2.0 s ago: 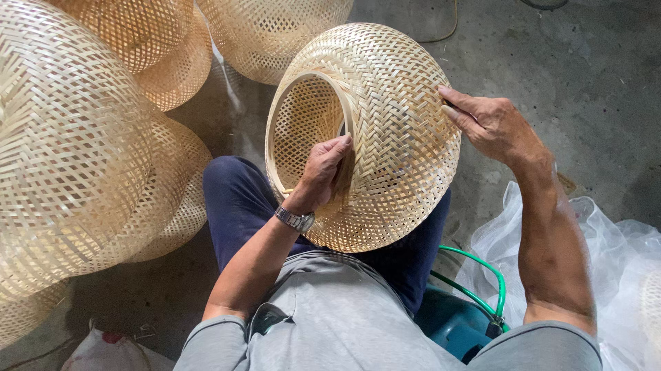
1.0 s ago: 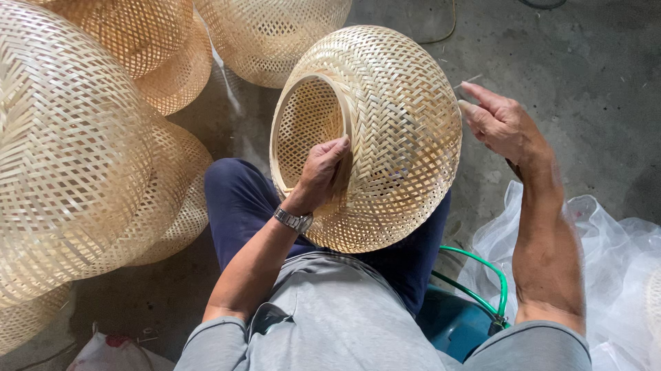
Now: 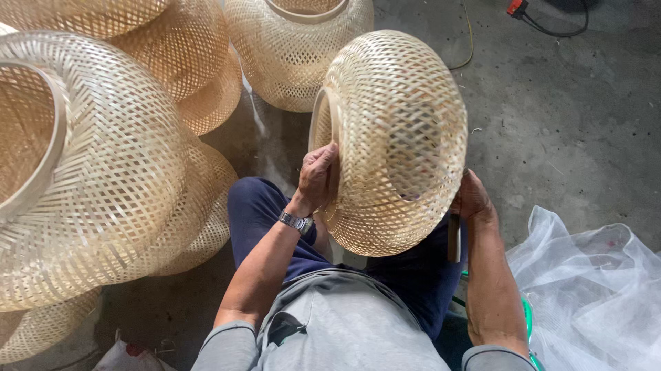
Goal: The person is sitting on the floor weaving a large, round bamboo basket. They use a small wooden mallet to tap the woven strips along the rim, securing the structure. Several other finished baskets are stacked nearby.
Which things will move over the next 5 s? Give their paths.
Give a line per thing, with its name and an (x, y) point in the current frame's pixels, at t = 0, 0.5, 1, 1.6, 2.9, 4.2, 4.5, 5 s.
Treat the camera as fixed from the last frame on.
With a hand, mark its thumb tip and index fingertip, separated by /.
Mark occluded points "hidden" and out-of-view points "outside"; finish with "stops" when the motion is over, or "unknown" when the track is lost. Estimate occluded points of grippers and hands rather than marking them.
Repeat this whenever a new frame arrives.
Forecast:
round woven bamboo basket: (389, 142) (373, 152) (376, 151) (381, 135) (372, 136) (372, 141) (390, 126) (388, 154)
wooden-handled knife tool with red part: (454, 222) (440, 214) (442, 215) (453, 186) (437, 215) (443, 208) (452, 209) (447, 224)
left hand: (330, 147)/(347, 148) (309, 141)/(328, 145) (314, 138)/(332, 142) (321, 101)/(339, 105) (307, 144)/(322, 142) (309, 149)/(325, 146) (291, 137)/(329, 139) (329, 123)/(343, 128)
right hand: (457, 161)/(443, 173) (430, 163)/(419, 172) (436, 157)/(426, 177) (450, 119)/(437, 140) (426, 169)/(417, 168) (440, 150)/(424, 169) (464, 162)/(441, 166) (450, 175)/(438, 187)

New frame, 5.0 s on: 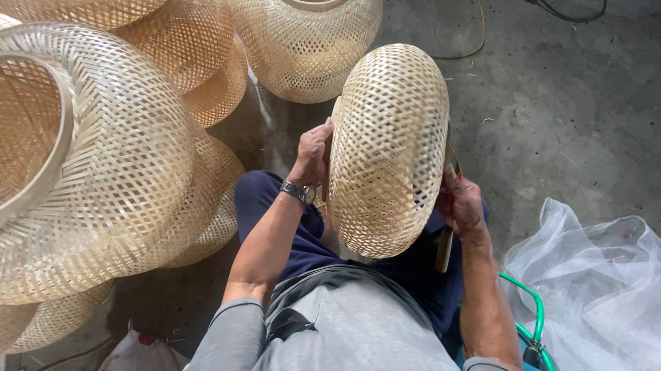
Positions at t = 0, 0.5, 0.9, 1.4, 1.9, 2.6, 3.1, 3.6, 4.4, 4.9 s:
round woven bamboo basket: (388, 150) (380, 124) (384, 140) (400, 143) (405, 146) (360, 136) (355, 144) (357, 146) (353, 148) (361, 156)
wooden-handled knife tool with red part: (449, 221) (450, 224) (458, 220) (462, 212) (464, 224) (457, 253) (459, 263) (458, 260) (453, 258) (434, 255)
left hand: (328, 121)/(342, 125) (339, 135)/(349, 132) (349, 171)/(357, 172) (333, 108)/(366, 118) (340, 95)/(373, 112) (353, 104)/(361, 111) (336, 120)/(348, 124) (341, 126)/(351, 125) (335, 129)/(340, 132) (338, 133)/(349, 134)
right hand: (452, 171)/(439, 184) (461, 170)/(447, 184) (471, 150)/(445, 148) (478, 160)/(455, 156) (484, 169)/(464, 174) (486, 201)/(452, 205) (479, 213)/(460, 204) (477, 208)/(456, 200) (448, 202)/(445, 183) (414, 215)/(414, 189)

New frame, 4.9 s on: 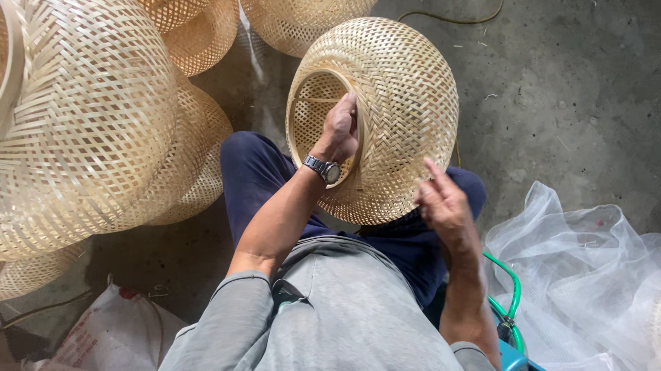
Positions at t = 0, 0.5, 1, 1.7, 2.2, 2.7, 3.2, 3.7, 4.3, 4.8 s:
wooden-handled knife tool with red part: (438, 229) (408, 245) (464, 178) (504, 130) (504, 128) (504, 126) (506, 125) (484, 152) (486, 157) (488, 160)
left hand: (350, 92)/(362, 95) (352, 97)/(361, 99) (359, 99)/(372, 95) (372, 104)/(388, 101) (371, 104)/(388, 103) (373, 105)/(389, 103) (371, 104)/(388, 104) (372, 106)/(386, 108) (363, 98)/(377, 97) (364, 95)/(381, 94)
right hand: (423, 187)/(425, 160) (378, 196)/(384, 167) (420, 151)/(431, 115) (415, 122)/(409, 90) (420, 118)/(403, 86) (425, 120)/(400, 86) (417, 117)/(400, 93) (396, 137)/(385, 138) (486, 104)/(488, 91) (409, 125)/(422, 83)

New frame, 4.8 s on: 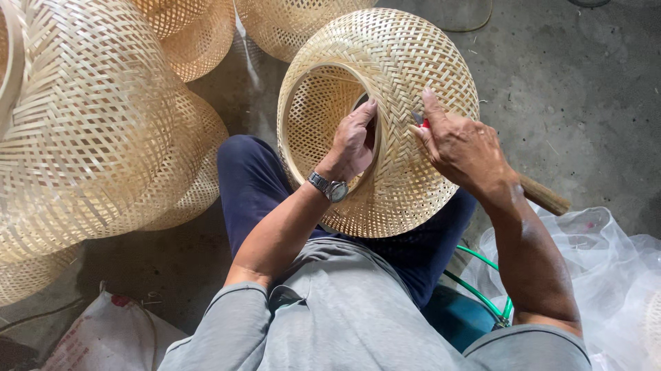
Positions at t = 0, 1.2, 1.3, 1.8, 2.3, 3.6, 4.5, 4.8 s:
wooden-handled knife tool with red part: (496, 167) (528, 135) (539, 131) (517, 128) (502, 140) (485, 156) (504, 170) (502, 178)
left hand: (369, 103)/(385, 102) (371, 106)/(389, 106) (371, 107)/(391, 106) (376, 108)/(393, 107) (377, 108)/(391, 109) (382, 108)/(397, 103) (372, 77)/(388, 79) (377, 84)/(391, 91)
right hand: (417, 132)/(428, 92) (451, 69)/(442, 34) (457, 94)/(448, 55) (423, 126)/(413, 95) (426, 102)/(416, 80) (409, 120)/(400, 106) (486, 148)/(505, 123) (481, 152)/(499, 127)

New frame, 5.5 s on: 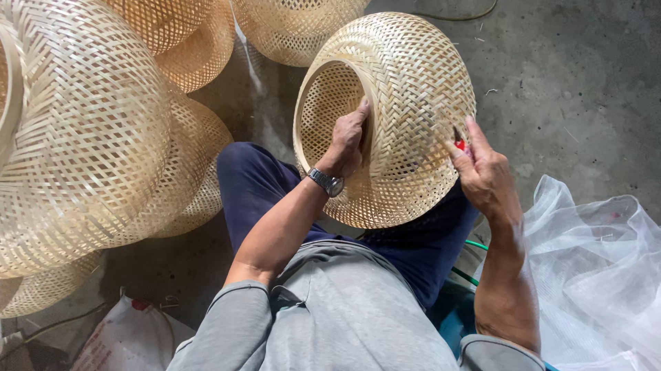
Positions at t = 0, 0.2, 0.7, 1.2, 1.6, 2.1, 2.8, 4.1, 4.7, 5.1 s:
round woven bamboo basket: (384, 120) (379, 121) (369, 119) (363, 121) (365, 124) (386, 114) (369, 121) (381, 108) (388, 106) (373, 99)
wooden-handled knife tool with red part: (483, 180) (484, 183) (457, 190) (456, 190) (474, 183) (490, 182) (444, 185) (456, 189) (455, 201) (466, 191)
left hand: (363, 102)/(379, 111) (370, 105)/(384, 107) (376, 109)/(388, 104) (377, 111)/(392, 106) (371, 113)/(385, 112) (341, 114)/(360, 115) (304, 134)/(324, 132) (307, 89)/(332, 88) (310, 94)/(331, 98) (323, 106)/(339, 103)
right hand: (453, 146)/(469, 116) (430, 149)/(442, 115) (400, 144)/(419, 109) (393, 141)/(400, 108) (432, 117)/(446, 91) (505, 114)/(470, 124) (441, 126)/(426, 146) (453, 144)/(444, 158) (459, 148)/(432, 159) (485, 126)/(461, 132)

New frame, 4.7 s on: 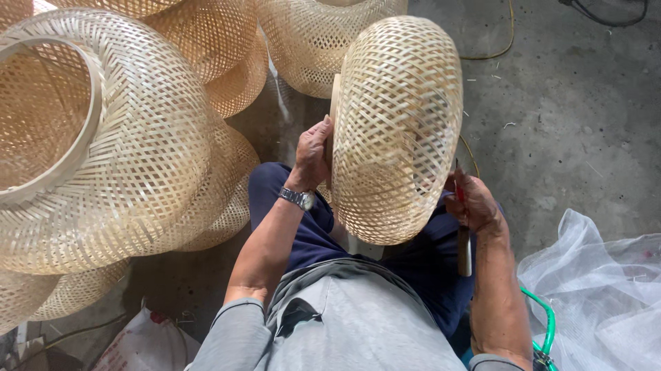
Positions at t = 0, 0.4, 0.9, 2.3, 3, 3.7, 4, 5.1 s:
round woven bamboo basket: (397, 130) (382, 123) (374, 136) (376, 147) (376, 144) stops
wooden-handled knife tool with red part: (463, 222) (474, 212) (481, 208) (475, 201) (471, 210) (467, 213) (468, 208) (499, 178)
left hand: (324, 117)/(343, 122) (336, 129)/(351, 126) (348, 144)/(362, 143) (344, 158)/(355, 169) (371, 134)/(374, 145) (375, 136)/(381, 145) (374, 136)/(379, 136) (375, 114)/(382, 114)
right hand: (466, 170)/(440, 180) (491, 150)/(469, 155) (452, 161)/(454, 141) (465, 136)/(459, 160) (416, 175)/(432, 145) (406, 169)/(412, 141) (414, 170)/(411, 144) (471, 145)/(488, 121)

